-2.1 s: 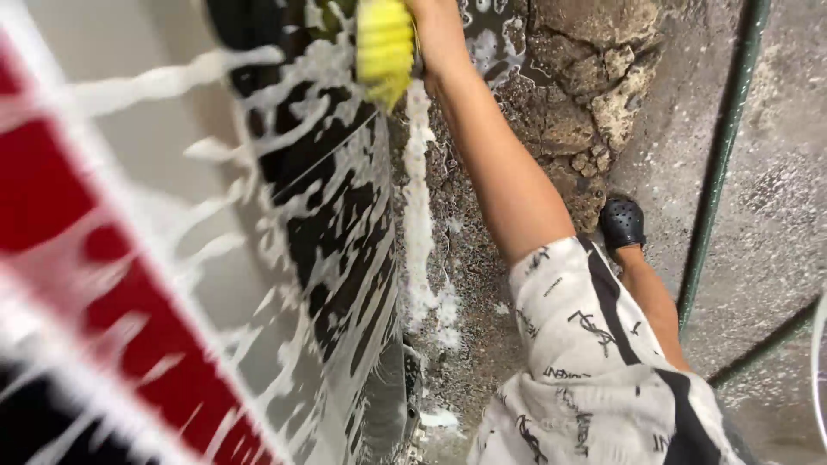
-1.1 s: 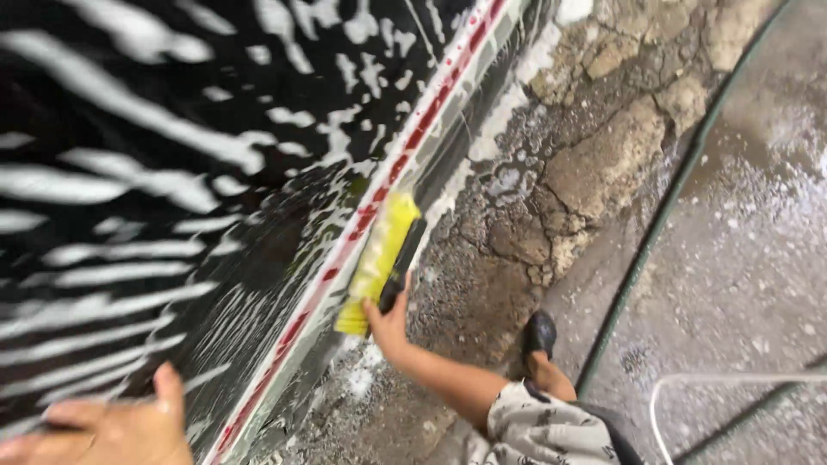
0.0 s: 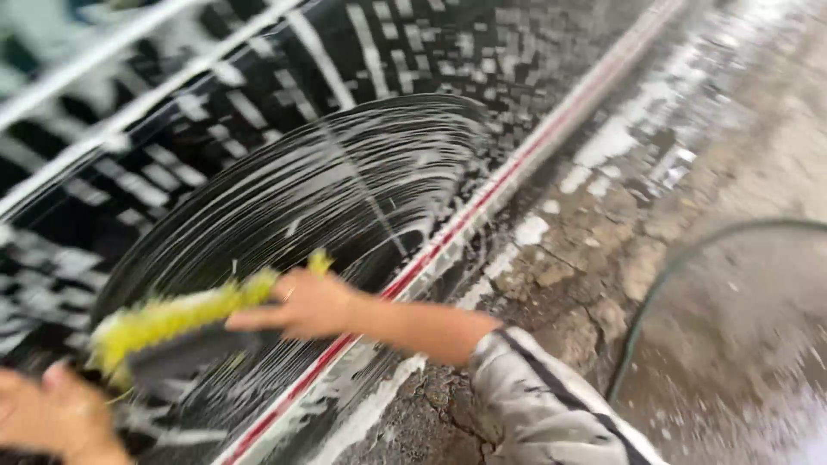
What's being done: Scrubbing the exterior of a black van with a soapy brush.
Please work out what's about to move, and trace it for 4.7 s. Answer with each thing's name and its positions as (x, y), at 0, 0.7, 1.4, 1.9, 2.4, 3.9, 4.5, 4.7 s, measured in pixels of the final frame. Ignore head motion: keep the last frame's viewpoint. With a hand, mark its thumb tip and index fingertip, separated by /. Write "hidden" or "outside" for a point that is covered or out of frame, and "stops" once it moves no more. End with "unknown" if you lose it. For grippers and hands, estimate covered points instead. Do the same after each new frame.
yellow-bristled scrub brush: (200, 329) outside outside outside (387, 119) (453, 202) (476, 237) (516, 187)
left hand: (60, 371)/outside (77, 368)/outside (104, 306)/outside (247, 116)/(166, 99) (249, 123)/(237, 135) unknown
right hand: (284, 328)/(231, 322) (10, 262)/outside outside outside (443, 158)/(426, 134) (462, 241)/(487, 221) (477, 239)/(482, 257) (521, 183)/(540, 194)

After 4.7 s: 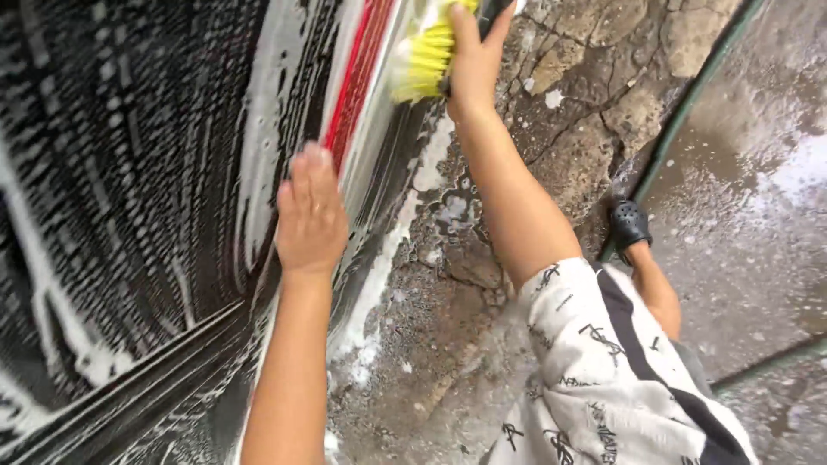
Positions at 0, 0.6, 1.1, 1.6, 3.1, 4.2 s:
yellow-bristled scrub brush: (446, 39) (448, 133) (458, 104) outside hidden hidden
left hand: (334, 190)/(320, 155) (351, 164)/(354, 131) (337, 129)/(326, 95) (372, 99)/(378, 55) unknown
right hand: (451, 36)/(506, 23) (456, 126)/(448, 135) (468, 96)/(457, 106) outside unknown

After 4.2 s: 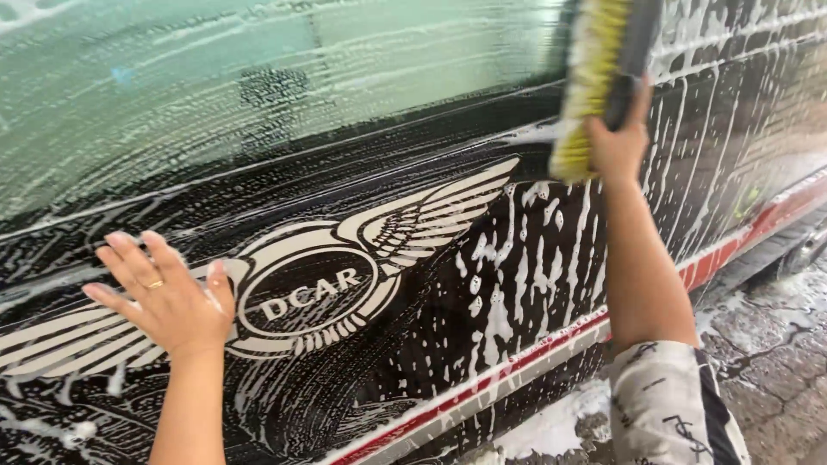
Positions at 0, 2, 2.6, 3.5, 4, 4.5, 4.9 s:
yellow-bristled scrub brush: (607, 75) (502, 343) outside outside (503, 446) (527, 427) (539, 415)
left hand: (218, 258)/(146, 231) (200, 343)/(196, 342) (258, 370)/(244, 350) (415, 416)/(430, 391) (416, 398)/(426, 385) (391, 402)/(396, 390) (420, 425)/(427, 411)
right hand: (588, 124)/(647, 75) (517, 368)/(528, 355) outside outside (508, 444)/(498, 443) (533, 423)/(525, 441) (545, 413)/(538, 421)

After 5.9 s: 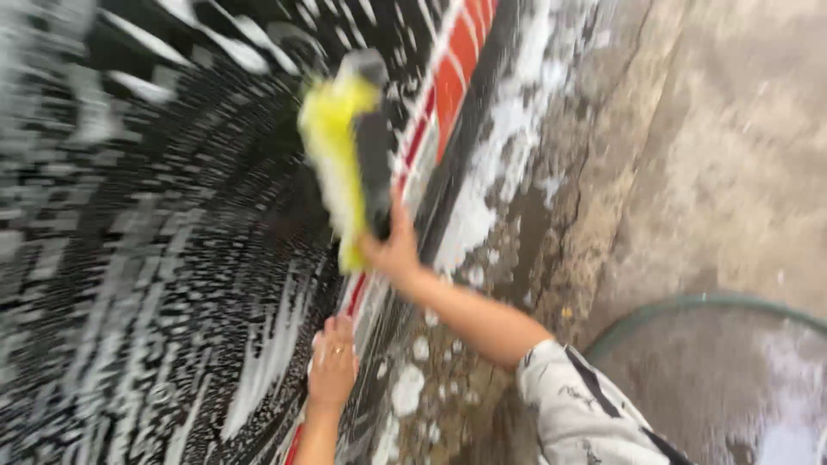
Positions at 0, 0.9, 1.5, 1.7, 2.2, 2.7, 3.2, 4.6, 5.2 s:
yellow-bristled scrub brush: (349, 161) outside outside outside outside (365, 80) (335, 122) (455, 128) (500, 23)
left hand: (348, 350)/(337, 320) (14, 165)/outside (117, 59)/outside (186, 11)/outside (415, 65)/(375, 64) (436, 150)/(401, 163) (444, 246)/(403, 256) (428, 185)/(404, 151) (437, 81)/(427, 56)
right hand: (365, 232)/(400, 186) outside outside outside outside (403, 52)/(389, 72) (397, 110)/(380, 111) (450, 147)/(477, 151) (494, 30)/(513, 32)

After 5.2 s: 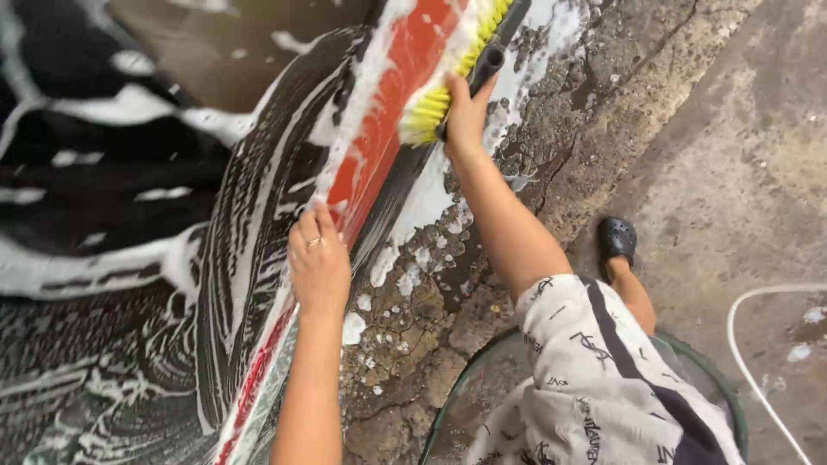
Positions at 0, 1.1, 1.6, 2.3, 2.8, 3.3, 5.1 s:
yellow-bristled scrub brush: (465, 65) outside (500, 10) outside (346, 161) outside hidden
right hand: (449, 87)/(485, 71) outside (508, 2)/(506, 20) outside (403, 197)/(401, 137) outside unknown

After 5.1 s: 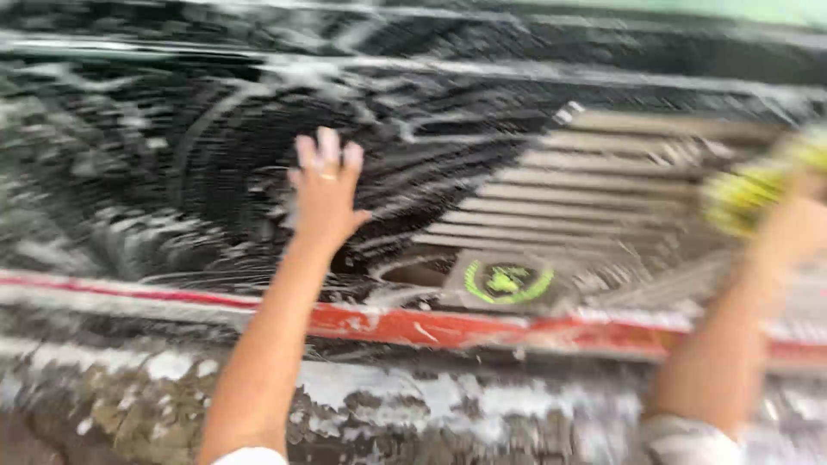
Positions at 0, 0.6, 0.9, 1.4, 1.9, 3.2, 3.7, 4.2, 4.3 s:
yellow-bristled scrub brush: (769, 187) (616, 269) outside outside (580, 281) (536, 390) (679, 385) (628, 378) (693, 383)
left hand: (368, 218)/(351, 145) (432, 241)/(398, 184) (532, 248)/(494, 190) (596, 235)/(557, 173) (579, 241)/(571, 175) (632, 316)/(648, 304) unknown
right hand: (708, 172)/(792, 130) (619, 317)/(655, 291) (823, 218)/outside outside (589, 329)/(606, 308) (546, 389)/(533, 379) (676, 386)/(662, 380) (636, 379)/(622, 377) (699, 384)/(692, 392)

